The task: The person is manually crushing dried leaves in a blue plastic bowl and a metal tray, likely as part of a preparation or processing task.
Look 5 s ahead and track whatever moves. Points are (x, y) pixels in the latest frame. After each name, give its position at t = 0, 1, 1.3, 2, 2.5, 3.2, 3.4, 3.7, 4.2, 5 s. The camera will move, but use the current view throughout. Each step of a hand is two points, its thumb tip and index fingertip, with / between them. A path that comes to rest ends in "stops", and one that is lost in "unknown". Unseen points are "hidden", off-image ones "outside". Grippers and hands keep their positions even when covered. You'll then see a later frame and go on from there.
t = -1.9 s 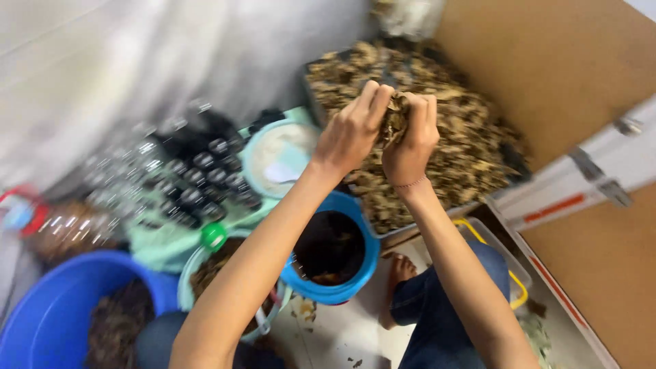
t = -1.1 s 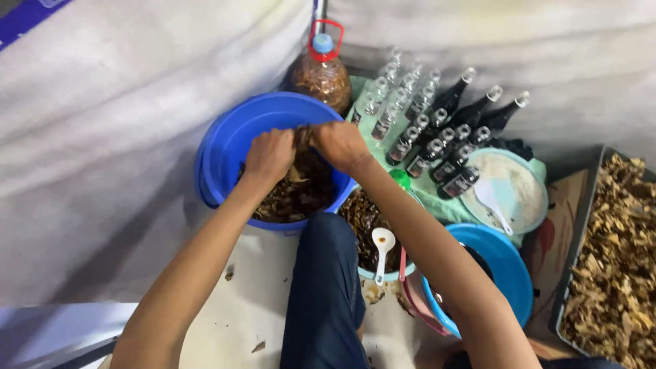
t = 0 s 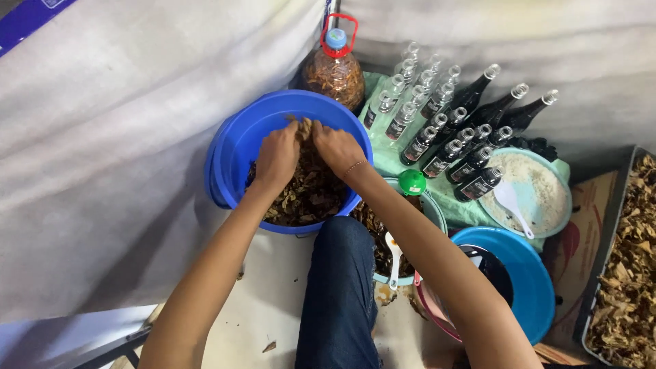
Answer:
handful of dried leaves: (303, 130) (299, 120) (294, 121) (293, 130) (292, 126) hidden hidden hidden hidden hidden
left hand: (296, 135)/(299, 128) (286, 126)/(284, 125) (286, 142)/(275, 112) (290, 130)/(280, 114) (281, 118)/(279, 126) (319, 140)/(331, 137) (315, 149)/(322, 156) (338, 162)/(337, 146) (431, 230)/(443, 217) (637, 335)/outside
right hand: (326, 137)/(321, 128) (308, 142)/(315, 122) (323, 132)/(316, 124) (316, 131)/(303, 108) (303, 135)/(308, 124) (288, 139)/(272, 126) (265, 174)/(282, 163) (299, 194)/(307, 166) (591, 260)/(612, 252) (640, 348)/outside

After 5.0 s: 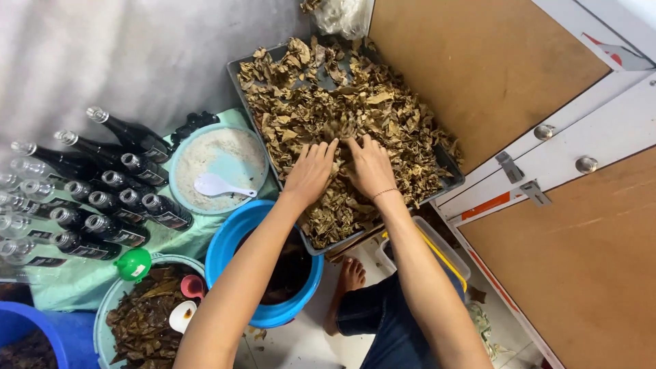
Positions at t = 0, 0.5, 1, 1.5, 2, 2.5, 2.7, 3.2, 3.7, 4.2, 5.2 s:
handful of dried leaves: (341, 138) (348, 148) (354, 146) (344, 141) (350, 146) (350, 134) (281, 152) outside outside outside outside
left hand: (331, 173)/(335, 141) (346, 151)/(338, 149) (338, 151)/(342, 133) (333, 152)/(339, 134) (336, 151)/(342, 144) (330, 138)/(336, 113) (268, 159)/(270, 132) outside outside outside outside
right hand: (349, 170)/(348, 141) (357, 151)/(351, 143) (364, 144)/(361, 135) (346, 143)/(345, 127) (362, 141)/(358, 133) (351, 121)/(349, 120) (279, 140)/(273, 144) (6, 362)/outside outside outside outside

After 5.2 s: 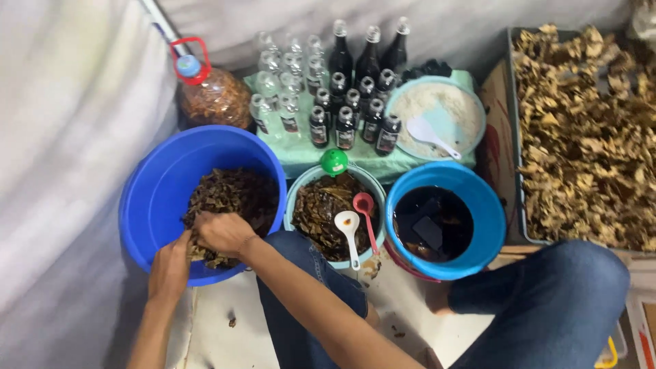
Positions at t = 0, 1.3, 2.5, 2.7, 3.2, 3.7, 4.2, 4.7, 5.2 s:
handful of dried leaves: (200, 244) (191, 213) hidden hidden hidden hidden hidden hidden hidden
handful of dried leaves: hidden hidden hidden hidden outside outside outside outside (307, 145)
left hand: (183, 251)/(187, 233) (176, 202)/(180, 210) (471, 194)/(478, 169) (579, 185)/(602, 149) (645, 172)/outside (653, 142)/outside outside outside (292, 160)/(296, 132)
right hand: (200, 236)/(205, 227) (206, 224)/(205, 217) (640, 123)/outside (651, 154)/outside (655, 161)/outside outside outside outside (316, 152)/(308, 126)

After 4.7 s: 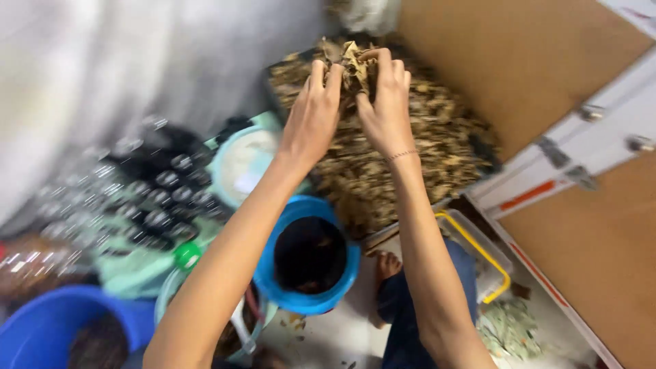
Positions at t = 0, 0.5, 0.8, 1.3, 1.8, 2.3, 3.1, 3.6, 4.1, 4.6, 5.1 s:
handful of dried leaves: (352, 70) (44, 298) (2, 360) (5, 358) outside outside (10, 356) (4, 367) (16, 362) (24, 362) outside
left hand: (329, 101)/(334, 70) (33, 322)/(19, 295) outside outside outside outside outside outside outside outside outside
right hand: (367, 100)/(360, 60) (62, 297)/(24, 285) outside (15, 346)/(12, 344) (12, 345)/(23, 338) (18, 338)/(18, 333) (42, 327)/(34, 324) (22, 357)/(14, 346) (30, 337)/(34, 335) (26, 338)/(18, 339) outside

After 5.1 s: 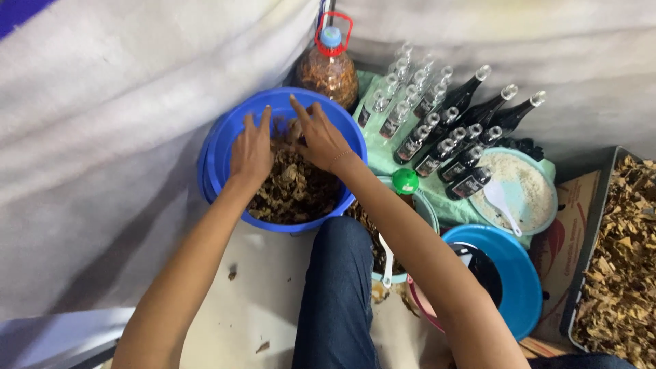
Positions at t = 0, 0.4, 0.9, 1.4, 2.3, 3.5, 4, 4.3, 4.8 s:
handful of dried leaves: hidden hidden hidden hidden outside outside (631, 227) (367, 119) (287, 136)
left hand: (262, 143)/(267, 111) (286, 151)/(287, 144) (441, 244)/(452, 235) outside (634, 354)/(653, 336) outside (577, 231)/(602, 213) (348, 134)/(353, 122) (283, 134)/(276, 145)
right hand: (299, 142)/(295, 103) (374, 164)/(375, 152) (601, 280)/(626, 279) outside outside outside (632, 253)/(635, 241) (376, 133)/(373, 125) (294, 138)/(307, 141)

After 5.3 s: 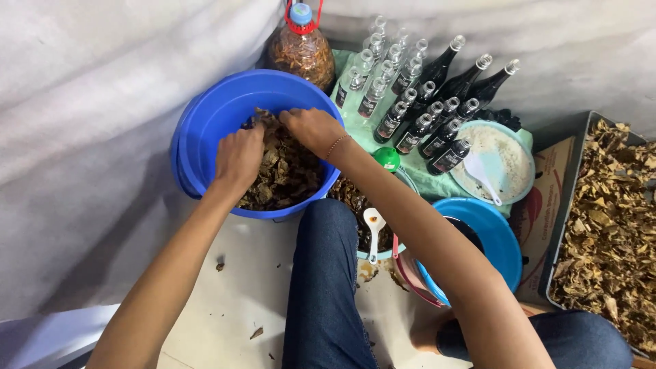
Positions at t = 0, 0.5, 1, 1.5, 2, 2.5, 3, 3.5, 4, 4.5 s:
handful of dried leaves: (269, 123) (283, 128) (279, 125) (279, 129) hidden hidden hidden hidden hidden hidden
left hand: (257, 136)/(258, 135) (266, 145)/(267, 122) (271, 130)/(261, 147) (265, 144)/(261, 130) (257, 162)/(249, 135) (368, 193)/(373, 192) outside (627, 301)/(655, 276) (598, 281)/(623, 276) (595, 280)/(613, 273)
right hand: (296, 125)/(285, 116) (295, 127)/(301, 121) (289, 123)/(310, 129) (307, 134)/(302, 124) (330, 153)/(337, 134) (563, 218)/(572, 217) outside (625, 300)/outside (611, 295)/(638, 291) (624, 300)/(647, 291)

